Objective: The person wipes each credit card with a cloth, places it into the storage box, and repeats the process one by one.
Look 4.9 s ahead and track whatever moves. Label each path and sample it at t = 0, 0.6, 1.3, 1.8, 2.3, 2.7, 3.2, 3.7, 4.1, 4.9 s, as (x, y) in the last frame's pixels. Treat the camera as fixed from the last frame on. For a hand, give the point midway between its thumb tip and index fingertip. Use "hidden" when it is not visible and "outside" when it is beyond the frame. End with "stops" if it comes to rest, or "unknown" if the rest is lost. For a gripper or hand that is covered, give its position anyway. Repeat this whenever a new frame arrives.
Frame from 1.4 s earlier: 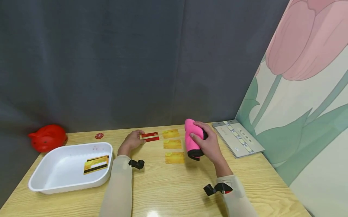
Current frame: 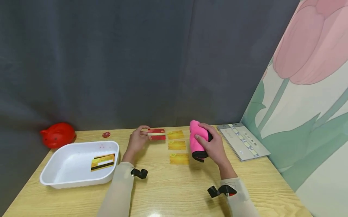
rolled pink cloth with black edge: (198, 140) (197, 140) (188, 143) (180, 148) (175, 152) (172, 155) (177, 150) (186, 145) (188, 144) (189, 143)
red credit card: (156, 134) (163, 137) (160, 136) (164, 138) (162, 140) (159, 142) (164, 141) (164, 139) stops
left hand: (154, 133) (161, 137) (156, 135) (161, 137) (164, 139) (164, 139) (165, 140) (160, 140) stops
right hand: (201, 130) (199, 130) (190, 134) (180, 139) (174, 143) (171, 146) (177, 141) (187, 136) (189, 135) (190, 135)

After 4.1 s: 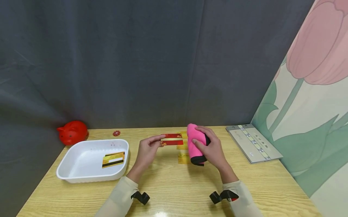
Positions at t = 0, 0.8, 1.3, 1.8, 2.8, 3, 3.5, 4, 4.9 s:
rolled pink cloth with black edge: (196, 144) (197, 144) (197, 144) (197, 144) (186, 151) (182, 154) (179, 156) (187, 151) (200, 144)
right hand: (198, 135) (199, 135) (199, 135) (199, 135) (185, 143) (181, 145) (179, 148) (187, 142) (201, 134)

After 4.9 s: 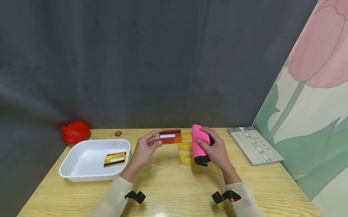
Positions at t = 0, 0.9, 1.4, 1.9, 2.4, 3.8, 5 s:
rolled pink cloth with black edge: (201, 145) (202, 144) (202, 144) (202, 144) (202, 144) (205, 143) (219, 141)
red credit card: (170, 136) (122, 137) (115, 143) (117, 150) (116, 150) (112, 162) (112, 162)
left hand: (166, 136) (116, 135) (109, 140) (111, 146) (112, 146) (119, 144) (181, 151)
right hand: (202, 135) (203, 134) (204, 134) (203, 135) (203, 134) (207, 133) (222, 130)

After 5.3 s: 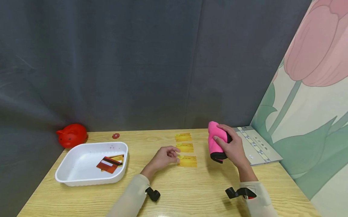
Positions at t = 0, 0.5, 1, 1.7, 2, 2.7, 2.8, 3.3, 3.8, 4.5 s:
rolled pink cloth with black edge: (217, 142) (216, 142) (216, 142) (216, 143) (216, 143) (213, 142) (209, 142) (195, 143) (190, 147) (185, 151)
yellow credit card: (187, 162) (187, 161) (186, 161) (186, 160) (186, 159) (175, 148) (173, 146) (168, 141) stops
left hand: (183, 156) (186, 161) (186, 161) (185, 160) (184, 158) (172, 147) (170, 145) (165, 141) (165, 142) (168, 143)
right hand: (219, 131) (218, 131) (218, 132) (218, 132) (218, 132) (214, 132) (211, 132) (196, 134) (190, 139) (184, 142)

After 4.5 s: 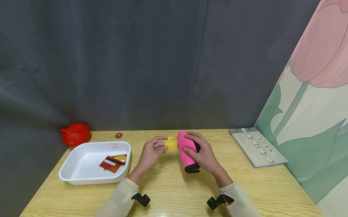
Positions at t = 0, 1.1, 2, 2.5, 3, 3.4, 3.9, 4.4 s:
rolled pink cloth with black edge: (188, 152) (182, 157) (198, 146) (200, 145) stops
right hand: (187, 143) (180, 149) (198, 138) (201, 136) stops

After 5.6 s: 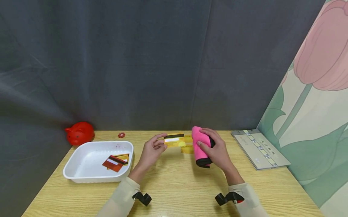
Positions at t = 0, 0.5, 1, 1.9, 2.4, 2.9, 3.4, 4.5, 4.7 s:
rolled pink cloth with black edge: (201, 146) (191, 152) (184, 157) (192, 152) (201, 147) (202, 145) (202, 146) (203, 146) hidden
yellow credit card: (175, 140) (175, 142) (171, 144) (178, 145) (177, 140) (153, 136) (130, 141) (117, 150) (117, 152)
left hand: (171, 140) (173, 142) (176, 143) (177, 144) (172, 139) (149, 135) (124, 140) (112, 145) (113, 147)
right hand: (203, 137) (191, 143) (183, 149) (192, 143) (201, 138) (204, 136) stops

